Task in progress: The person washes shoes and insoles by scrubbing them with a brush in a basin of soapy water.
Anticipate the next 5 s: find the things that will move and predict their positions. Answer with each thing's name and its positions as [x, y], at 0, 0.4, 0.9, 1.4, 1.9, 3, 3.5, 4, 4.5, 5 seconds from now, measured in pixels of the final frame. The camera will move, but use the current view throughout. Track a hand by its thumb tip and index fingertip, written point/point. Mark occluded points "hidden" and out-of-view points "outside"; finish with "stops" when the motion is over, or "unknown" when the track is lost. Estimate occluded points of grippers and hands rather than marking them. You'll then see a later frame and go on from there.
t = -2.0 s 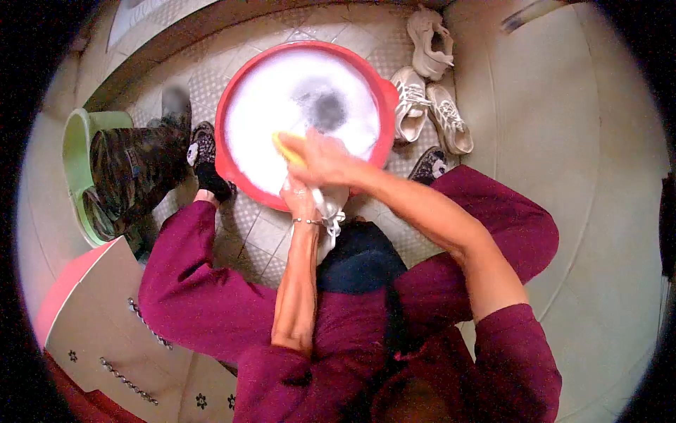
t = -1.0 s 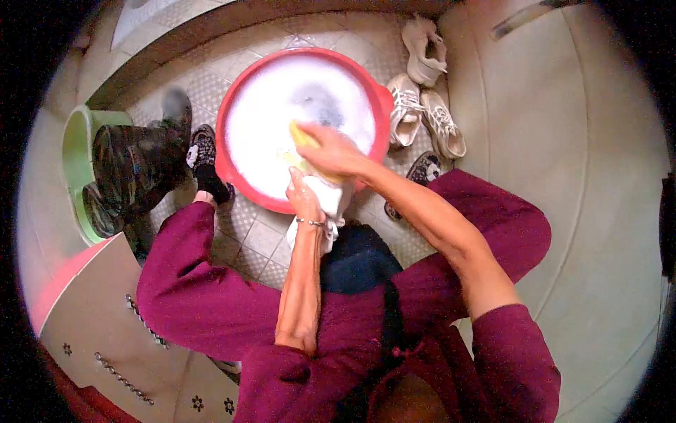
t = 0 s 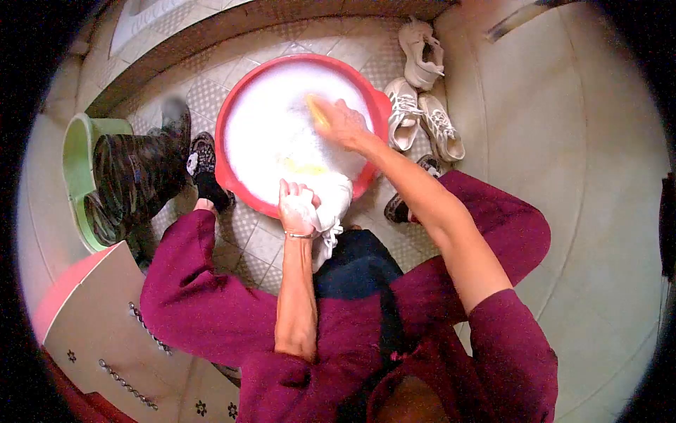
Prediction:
yellow scrub brush: [318, 112] [330, 121] [286, 163] [307, 146] [348, 129] stops
white sneaker with long tongue: [330, 209] [326, 209] [330, 218] [328, 213] [326, 210] [315, 202] [313, 206] [333, 145] [383, 33] [375, 47]
left hand: [278, 181]/[290, 196] [275, 177]/[287, 198] [288, 172]/[301, 162] [290, 173]/[302, 185] [273, 176]/[284, 198] [285, 232]/[287, 222] [274, 224]/[312, 200] [299, 162]/[335, 141] [366, 14]/[376, 7] [348, 39]/[357, 40]
right hand: [318, 129]/[316, 100] [329, 141]/[326, 115] [289, 174]/[282, 148] [308, 161]/[305, 135] [341, 168]/[333, 149] [333, 170]/[333, 157] [316, 198]/[308, 167] [381, 140]/[386, 93] [436, 122]/[432, 116] [395, 146]/[398, 145]

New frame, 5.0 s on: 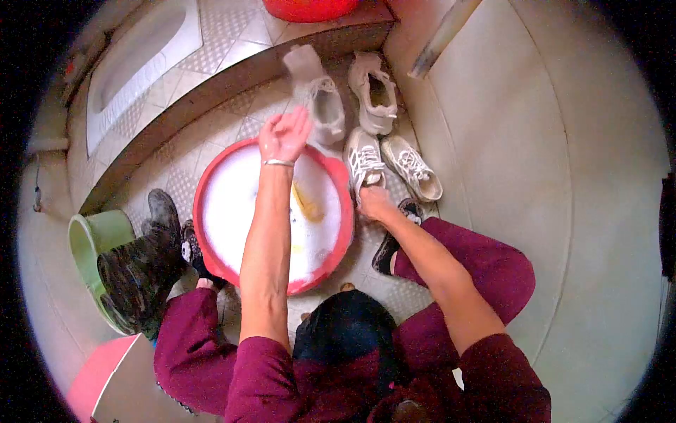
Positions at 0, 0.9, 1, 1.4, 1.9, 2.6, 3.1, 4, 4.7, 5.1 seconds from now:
white sneaker with grey stripes: [367, 167] [315, 285] [285, 295] [285, 288] [284, 283] [282, 292] [265, 293] hidden [234, 280] [238, 278]
beige-white insole: hidden hidden hidden hidden hidden hidden hidden [296, 254] [283, 236] [293, 231]
left hand: [279, 116]/[293, 109] [285, 309]/[318, 274] [267, 318]/[290, 283] [285, 323]/[285, 290] [282, 315]/[279, 285] [264, 309]/[276, 282] [250, 309]/[257, 284] unknown
right hand: [363, 206]/[368, 202] [357, 327]/[365, 324] [336, 347]/[334, 343] [317, 311]/[313, 294] [314, 301]/[306, 288] [314, 318]/[309, 312] [309, 296]/[306, 289] [320, 245]/[320, 241] [308, 235]/[309, 235] [274, 259]/[261, 250]

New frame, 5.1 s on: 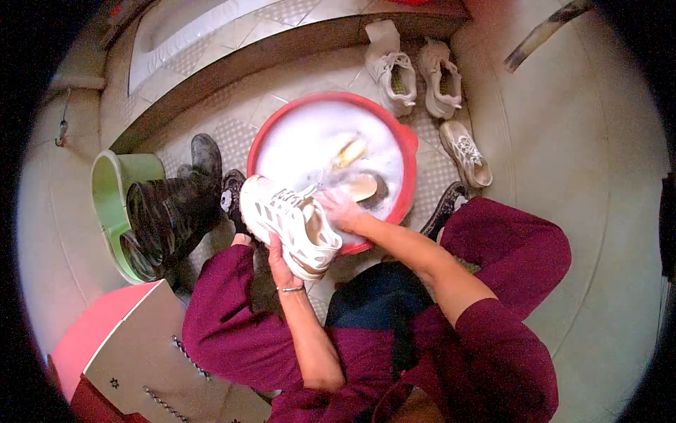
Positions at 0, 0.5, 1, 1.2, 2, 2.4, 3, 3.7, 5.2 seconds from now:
yellow scrub brush: [350, 153] [350, 153] hidden hidden hidden hidden hidden hidden [366, 182]
white sneaker with grey stripes: [290, 226] [291, 226] [293, 225] [296, 225] [372, 201] [432, 152] stops
beige-white insole: [353, 189] [342, 202] [357, 195] [358, 193] [362, 209] stops
white insole with yellow-green underside: hidden hidden hidden hidden [332, 206] [332, 206] [332, 206] hidden [289, 238]
left hand: [272, 234]/[281, 218] [273, 231]/[283, 215] [272, 234]/[287, 215] [270, 239]/[287, 216] [351, 228]/[377, 216] [336, 215]/[330, 204] [343, 215]/[321, 200] [312, 187]/[318, 185] [264, 212]/[272, 211]
right hand: [327, 217]/[315, 205] [351, 211]/[337, 203] [361, 199]/[349, 188] [362, 207]/[342, 199] [384, 211]/[371, 191] [458, 154]/[445, 137] [393, 148]/[380, 142] [358, 167]/[359, 166] [366, 190]/[346, 177]

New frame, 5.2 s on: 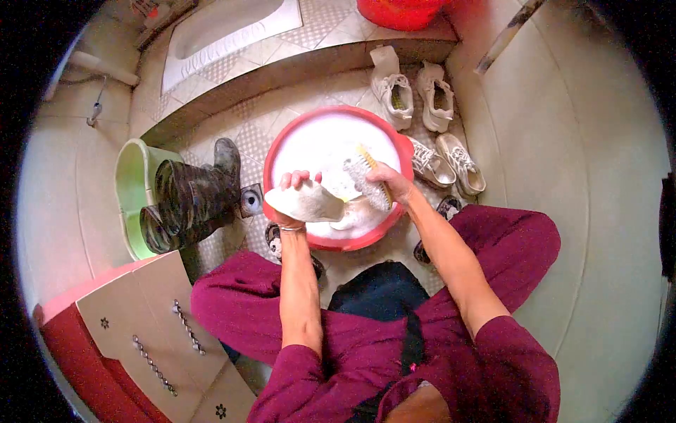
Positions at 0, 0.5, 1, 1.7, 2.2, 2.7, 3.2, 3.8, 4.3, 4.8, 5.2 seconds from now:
yellow scrub brush: [370, 178] [349, 197] [333, 221] [334, 217] [330, 190] [318, 210] [343, 169] [342, 195] [342, 167] [347, 169] [341, 174]
white insole with yellow-green underside: [305, 202] [315, 191] [331, 232] [350, 248] [357, 250] [334, 238] [342, 221] [361, 251] [357, 240] stops
left hand: [283, 191]/[289, 192] [289, 187]/[302, 158] [313, 209]/[332, 190] [319, 220]/[328, 205] [328, 219]/[341, 210] [315, 212]/[327, 198] [324, 210]/[336, 197] [347, 215]/[347, 207] [343, 211]/[343, 206] stops
right hand: [369, 178]/[352, 169] [335, 187]/[333, 184] [333, 238]/[329, 204] [333, 227]/[337, 206] [329, 205]/[337, 182] [319, 223]/[319, 195] [338, 176]/[343, 154] [340, 217]/[333, 191] [341, 172]/[344, 156] [346, 180]/[350, 160] [339, 182]/[342, 164]

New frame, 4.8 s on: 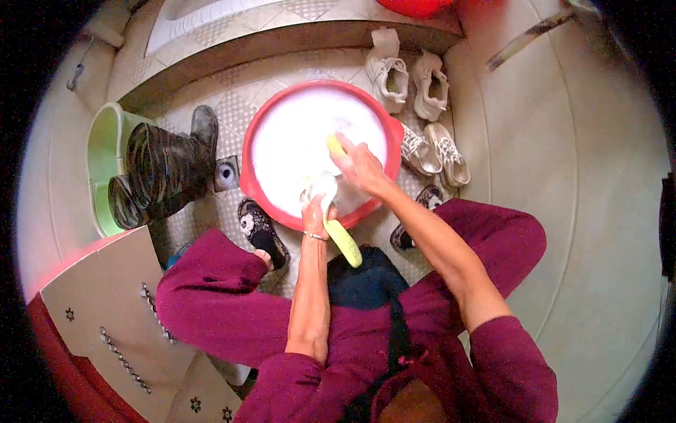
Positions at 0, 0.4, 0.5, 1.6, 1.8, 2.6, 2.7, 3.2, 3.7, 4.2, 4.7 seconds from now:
yellow scrub brush: [336, 147] [329, 151] [321, 185] [307, 144] [311, 174] [327, 179] [314, 166] [325, 143] [318, 154] [329, 166] [310, 155]
white insole with yellow-green underside: [336, 224] [336, 224] [338, 230] [332, 204] [333, 216] [330, 217] [332, 213] [338, 205] [334, 214] [337, 213] [328, 201]
left hand: [323, 194]/[327, 187] [322, 194]/[323, 189] [323, 193]/[327, 187] [324, 182]/[322, 171] [325, 173]/[326, 166] [336, 186]/[327, 166] [330, 187]/[324, 172] [339, 190]/[336, 175] [327, 190]/[323, 176] [336, 186]/[333, 171] [316, 182]/[313, 172]
right hand: [334, 158]/[340, 138] [326, 160]/[330, 141] [324, 193]/[322, 168] [308, 150]/[307, 136] [317, 184]/[303, 166] [327, 171]/[313, 159] [322, 184]/[314, 160] [326, 150]/[321, 130] [321, 172]/[306, 149] [329, 154]/[320, 140] [321, 171]/[319, 138]

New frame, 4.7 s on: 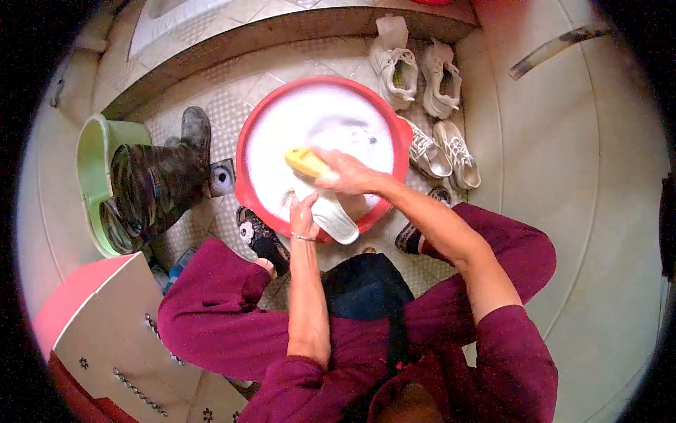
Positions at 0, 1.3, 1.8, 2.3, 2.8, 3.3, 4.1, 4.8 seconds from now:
yellow scrub brush: [308, 164] [319, 153] [312, 149] [321, 133] [327, 179] [328, 173] [338, 143] [330, 170]
white insole with yellow-green underside: [330, 213] [341, 217] [342, 213] [343, 208] [335, 216] [338, 219] [341, 207] [340, 212]
left hand: [316, 193]/[312, 180] [321, 182]/[326, 177] [321, 184]/[324, 177] [329, 178]/[332, 174] [319, 185]/[321, 175] [325, 185]/[330, 180] stops
right hand: [320, 182]/[317, 144] [323, 171]/[322, 145] [320, 168]/[313, 144] [321, 148]/[320, 126] [336, 198]/[327, 170] [330, 191]/[326, 165] [337, 155]/[340, 133] [335, 186]/[330, 157]

